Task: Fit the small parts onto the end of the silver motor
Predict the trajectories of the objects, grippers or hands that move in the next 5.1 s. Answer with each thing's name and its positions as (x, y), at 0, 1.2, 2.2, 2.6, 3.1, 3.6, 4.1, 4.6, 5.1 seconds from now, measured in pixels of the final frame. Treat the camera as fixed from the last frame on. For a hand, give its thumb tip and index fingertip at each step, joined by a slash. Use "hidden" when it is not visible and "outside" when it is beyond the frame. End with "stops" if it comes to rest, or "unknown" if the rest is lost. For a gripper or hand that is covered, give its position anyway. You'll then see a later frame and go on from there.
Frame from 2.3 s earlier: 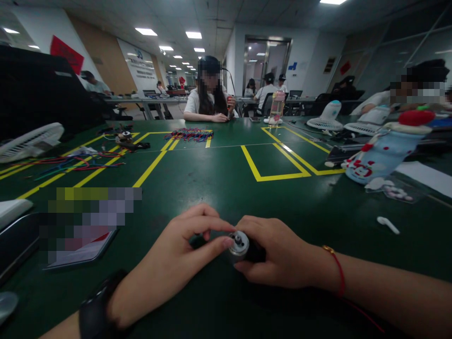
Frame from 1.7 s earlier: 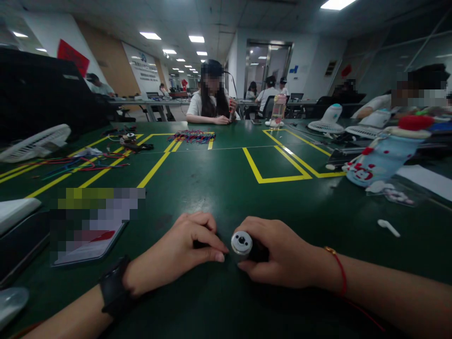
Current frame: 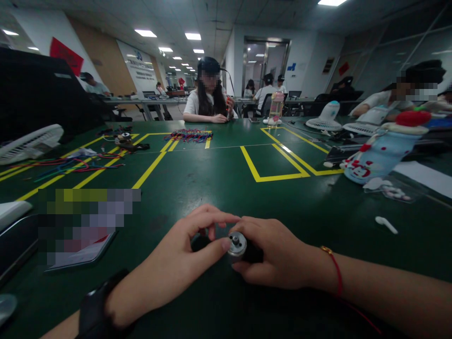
small silver metal ring: (235, 239) (238, 238) (221, 261) (221, 261) (233, 233) (237, 240) (237, 240) (237, 240) (221, 256)
left hand: (230, 236)/(241, 223) (234, 239)/(242, 240) (204, 214)/(206, 218) (213, 250)/(218, 235) (227, 235)/(237, 231) (233, 237)/(243, 226) (199, 205)/(202, 205) (220, 229)/(228, 221) (219, 255)/(225, 259)

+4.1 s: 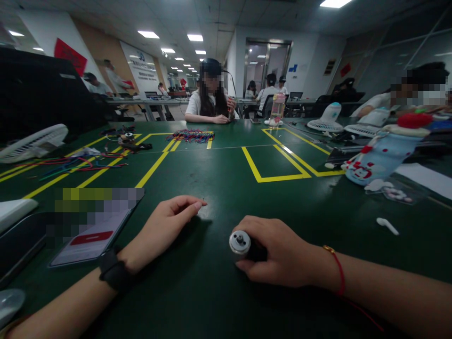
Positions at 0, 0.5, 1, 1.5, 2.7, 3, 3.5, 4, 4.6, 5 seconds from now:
small silver metal ring: (240, 239) (240, 239) (224, 255) (224, 257) (241, 237) (238, 231) (239, 239) (239, 239) (239, 239) (242, 234)
left hand: (203, 204)/(205, 205) (224, 228)/(231, 220) (222, 253)/(228, 257) (212, 222)/(214, 228) (238, 237)/(249, 235) (236, 232)/(244, 230) (220, 220)/(227, 212) (206, 207)/(210, 208) (210, 210)/(214, 207) (236, 232)/(243, 232)

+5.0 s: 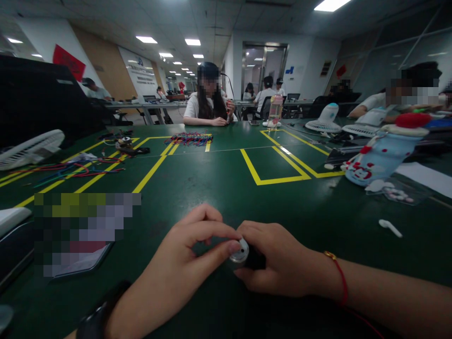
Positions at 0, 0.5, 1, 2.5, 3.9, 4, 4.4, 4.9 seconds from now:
small silver metal ring: (240, 243) (222, 262) (219, 263) (219, 263) (223, 255) (223, 263) (221, 268) (221, 268)
left hand: (234, 242)/(241, 242) (223, 267)/(229, 264) (198, 213)/(201, 213) (203, 213)/(207, 211) (222, 256)/(228, 257) (222, 266)/(225, 269) (205, 221)/(208, 224) (213, 248)/(217, 237)

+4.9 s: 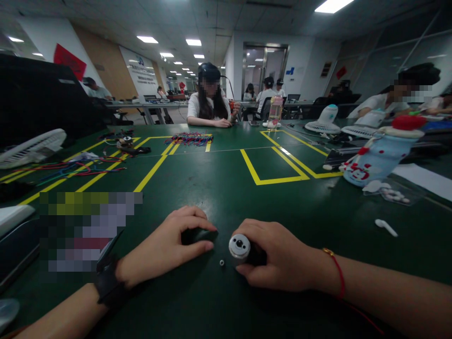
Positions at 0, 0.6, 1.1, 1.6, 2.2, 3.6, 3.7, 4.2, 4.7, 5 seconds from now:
small silver metal ring: (222, 263) (240, 241) (239, 243) (239, 243) (230, 229) (225, 263) (225, 244) (240, 241) stops
left hand: (214, 244)/(218, 233) (236, 243)/(248, 236) (211, 216)/(218, 213) (202, 209)/(205, 209) (226, 232)/(230, 230) (223, 269)/(226, 264) (224, 249)/(230, 249) (237, 244)/(249, 243) (205, 211)/(209, 214) (206, 214)/(212, 218)

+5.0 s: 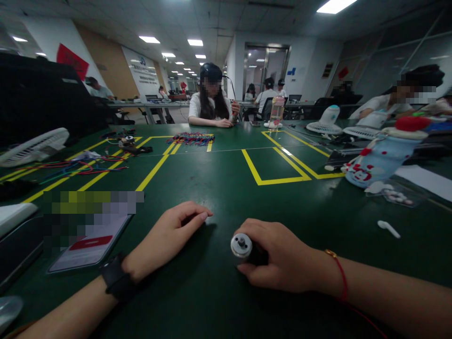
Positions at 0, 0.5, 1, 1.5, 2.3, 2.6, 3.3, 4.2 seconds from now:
small silver metal ring: (242, 242) (242, 242) (237, 233) (224, 256) (223, 258) (225, 257) (240, 243) (222, 258)
left hand: (209, 214)/(214, 218) (231, 244)/(239, 230) (231, 232)/(236, 236) (222, 257)/(223, 259) (217, 235)/(217, 230) (226, 258)/(228, 256) (234, 243)/(246, 230) (232, 244)/(239, 228)

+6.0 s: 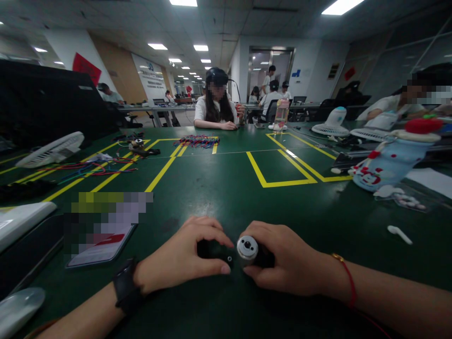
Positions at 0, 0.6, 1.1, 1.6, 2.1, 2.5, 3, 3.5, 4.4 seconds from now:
small silver metal ring: (230, 259) (247, 240) (247, 240) (247, 240) (248, 242) (247, 244) (247, 244) (233, 238) (233, 260)
left hand: (229, 269)/(233, 252) (244, 241)/(250, 241) (252, 248)/(258, 247) (245, 239)/(255, 243) (248, 241)/(256, 247) (219, 216)/(223, 208) (220, 219)/(220, 212) (234, 240)/(240, 239) (208, 206)/(209, 204)

